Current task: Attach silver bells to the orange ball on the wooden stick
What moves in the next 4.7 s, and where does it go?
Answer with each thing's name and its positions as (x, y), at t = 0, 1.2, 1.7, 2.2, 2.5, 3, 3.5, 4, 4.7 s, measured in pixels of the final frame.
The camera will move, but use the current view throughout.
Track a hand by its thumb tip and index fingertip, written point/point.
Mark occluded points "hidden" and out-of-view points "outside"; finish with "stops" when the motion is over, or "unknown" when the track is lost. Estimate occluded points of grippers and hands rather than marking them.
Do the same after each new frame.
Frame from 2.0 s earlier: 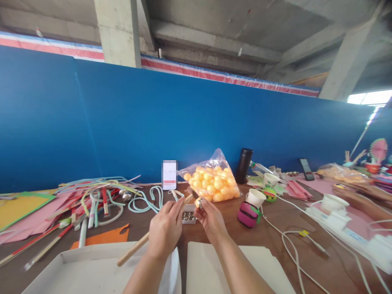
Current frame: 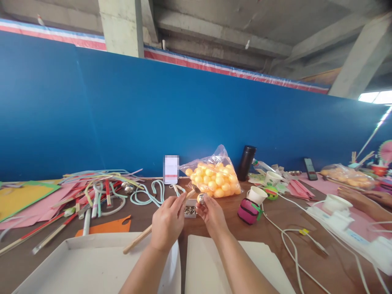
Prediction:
right hand: (204, 194)/(202, 196) (205, 194)/(201, 195) (205, 194)/(203, 193) (205, 194)/(202, 191) (205, 195)/(204, 189) (206, 195)/(204, 189) (206, 194)/(204, 189) (208, 192)/(205, 191) (209, 192)/(205, 195)

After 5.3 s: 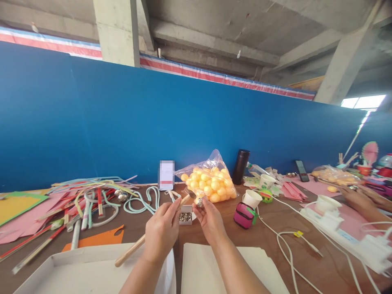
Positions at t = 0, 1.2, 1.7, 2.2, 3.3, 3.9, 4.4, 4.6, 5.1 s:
small hammer with wooden handle: (153, 229) (154, 230) (128, 241) (120, 252) (127, 243) stops
left hand: (178, 211)/(181, 199) (179, 212)/(182, 201) (158, 207)/(158, 201) (152, 210)/(153, 206) (185, 213)/(185, 218) (187, 214)/(188, 219) (189, 214)/(188, 219) (187, 213)/(188, 219) (191, 206)/(191, 210)

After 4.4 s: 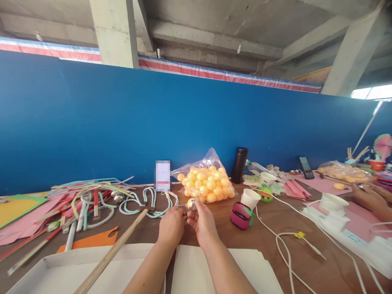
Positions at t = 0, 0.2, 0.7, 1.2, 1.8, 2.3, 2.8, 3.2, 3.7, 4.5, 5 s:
orange ball with silver studs: (191, 204) (191, 204) (192, 204) (189, 206) (184, 207) (185, 204) (185, 204) (183, 206) (183, 206) (181, 209) (181, 209)
left hand: (183, 215)/(183, 220) (181, 213)/(182, 220) (183, 207)/(184, 210) (184, 208)/(184, 213) (181, 210)/(181, 207) (178, 203)/(176, 203) (178, 204)/(178, 208) (178, 204)/(180, 206) (178, 205)/(180, 208) (177, 208)/(177, 210) (178, 207)/(178, 211)
right hand: (197, 197)/(192, 201) (197, 196)/(192, 201) (197, 197)/(193, 201) (195, 197)/(190, 202) (188, 202)/(183, 200) (192, 201)/(188, 199) (191, 201)/(190, 195) (187, 203)/(185, 197) (185, 206)/(184, 198) (183, 207)/(183, 200) (182, 208)/(183, 201)

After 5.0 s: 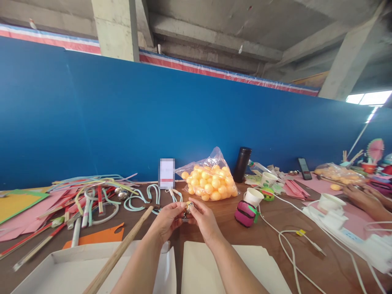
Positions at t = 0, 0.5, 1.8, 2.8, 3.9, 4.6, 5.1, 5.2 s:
left hand: (186, 204)/(185, 208) (188, 204)/(186, 209) (183, 211)/(185, 214) (185, 199)/(185, 201) (186, 202)/(186, 203) (183, 202)/(186, 202) stops

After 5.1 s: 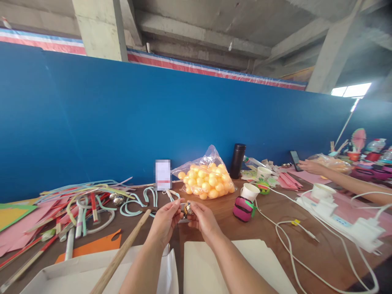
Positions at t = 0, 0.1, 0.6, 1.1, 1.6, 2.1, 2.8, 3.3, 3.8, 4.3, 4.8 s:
left hand: (180, 202)/(182, 200) (183, 203)/(184, 200) (183, 205)/(183, 205) (180, 208)/(182, 209) (181, 208)/(182, 207) (181, 208)/(182, 207) (181, 208)/(182, 209) stops

